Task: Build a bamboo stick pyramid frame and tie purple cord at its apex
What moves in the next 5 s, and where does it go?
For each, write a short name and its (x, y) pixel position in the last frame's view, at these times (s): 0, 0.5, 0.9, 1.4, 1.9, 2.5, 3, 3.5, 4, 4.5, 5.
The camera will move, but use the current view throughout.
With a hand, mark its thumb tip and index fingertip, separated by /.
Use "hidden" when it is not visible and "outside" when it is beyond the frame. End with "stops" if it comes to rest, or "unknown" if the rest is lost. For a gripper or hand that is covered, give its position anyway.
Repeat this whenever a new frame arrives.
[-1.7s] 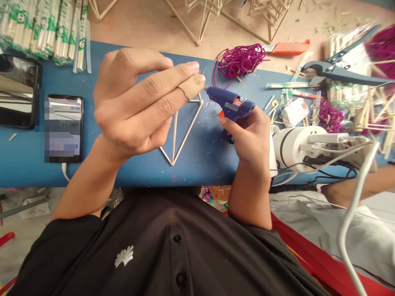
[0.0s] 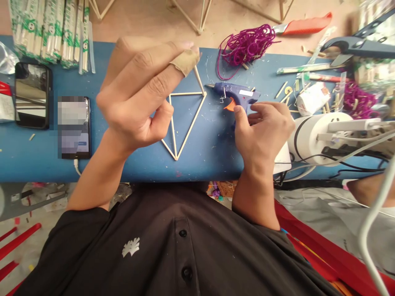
bamboo stick pyramid frame: (177, 115) (177, 109) (177, 110) (182, 103) stops
left hand: (176, 92)/(191, 74) (169, 97)/(199, 70) (158, 93)/(205, 56) (160, 87)/(212, 52) (160, 88)/(219, 53) (157, 94)/(206, 64) (158, 91)/(209, 64) (158, 95)/(210, 62) (160, 96)/(210, 62) (159, 92)/(208, 63) (160, 94)/(205, 65)
right hand: (237, 110)/(244, 112) (168, 119)/(176, 120) (168, 118)/(174, 123) (173, 125)/(180, 135) (175, 128)/(181, 139) stops

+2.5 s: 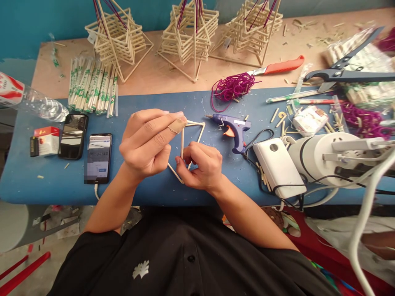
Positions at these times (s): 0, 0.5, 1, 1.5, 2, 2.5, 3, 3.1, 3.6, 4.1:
blue hot glue gun: (234, 127) (234, 127) (234, 127) (234, 127) (234, 127) (234, 127) (234, 127) (234, 127) (235, 127) (267, 111)
right hand: (178, 156)/(185, 165) (178, 157)/(184, 166) (178, 157)/(183, 165) (177, 157)/(183, 165) (177, 156)/(182, 165) (177, 156)/(183, 165) (177, 156)/(182, 165) (176, 156)/(181, 165) (229, 138)/(241, 138) (260, 137)/(264, 129)

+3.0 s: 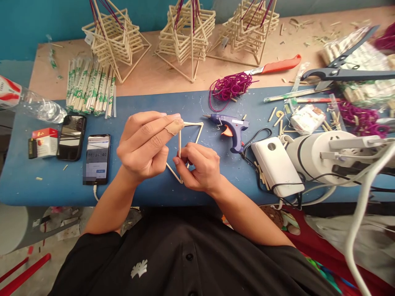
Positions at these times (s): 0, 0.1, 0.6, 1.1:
blue hot glue gun: (232, 126) (232, 126) (233, 127) (263, 111)
right hand: (175, 157)/(180, 165) (174, 157)/(179, 166) (227, 137)/(239, 137) (258, 137)/(261, 128)

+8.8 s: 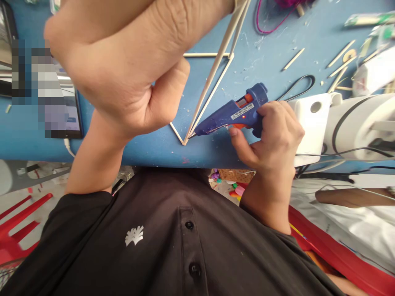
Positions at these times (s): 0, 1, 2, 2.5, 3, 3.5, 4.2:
blue hot glue gun: (241, 113) (252, 117) (310, 96) (256, 90) (308, 70) hidden hidden
bamboo stick pyramid frame: hidden hidden (199, 81) hidden (213, 53) hidden (209, 59)
right hand: (226, 130)/(241, 118) (230, 133)/(251, 119) (275, 116)/(328, 95) (260, 115)/(272, 84) (277, 40)/(279, 19) unknown

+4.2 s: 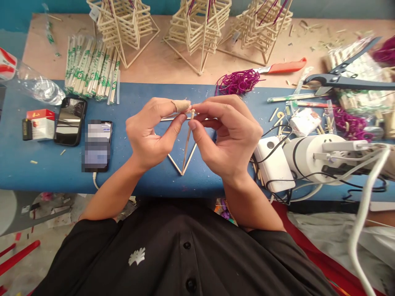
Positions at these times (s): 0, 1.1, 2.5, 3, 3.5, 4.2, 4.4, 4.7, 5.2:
left hand: (184, 113)/(190, 109) (191, 128)/(192, 120) (194, 126)/(197, 121) (195, 124)/(197, 119) (195, 125)/(193, 122) (193, 128)/(193, 121) (194, 122)/(194, 121) (194, 123)/(195, 121) (193, 126)/(196, 121)
right hand: (192, 119)/(187, 113) (197, 114)/(188, 114) (196, 113)/(193, 111) (195, 115)/(193, 112) (202, 117)/(185, 112) (193, 125)/(181, 114) (198, 124)/(181, 113) (204, 118)/(187, 110) (199, 118)/(186, 114)

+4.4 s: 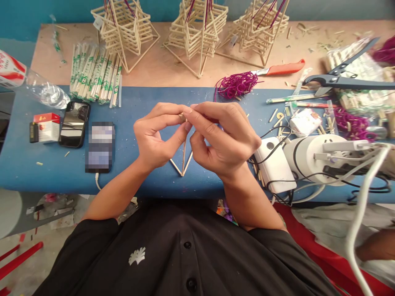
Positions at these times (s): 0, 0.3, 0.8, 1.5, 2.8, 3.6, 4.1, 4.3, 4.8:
bamboo stick pyramid frame: (183, 139) (183, 139) (183, 139) (180, 139) (183, 138) (183, 136) (177, 139) (175, 137) (173, 136)
left hand: (191, 124)/(192, 123) (191, 125)/(193, 122) (191, 127)/(193, 123) (188, 128)/(190, 122) (176, 176)/(178, 163) (168, 162)/(172, 162) unknown
right hand: (195, 125)/(179, 115) (201, 120)/(185, 112) (197, 120)/(183, 116) (193, 115)/(182, 118) (182, 117)/(181, 120) (179, 119)/(187, 122) (179, 119)/(186, 127) (193, 113)/(181, 124) (173, 120)/(183, 132)

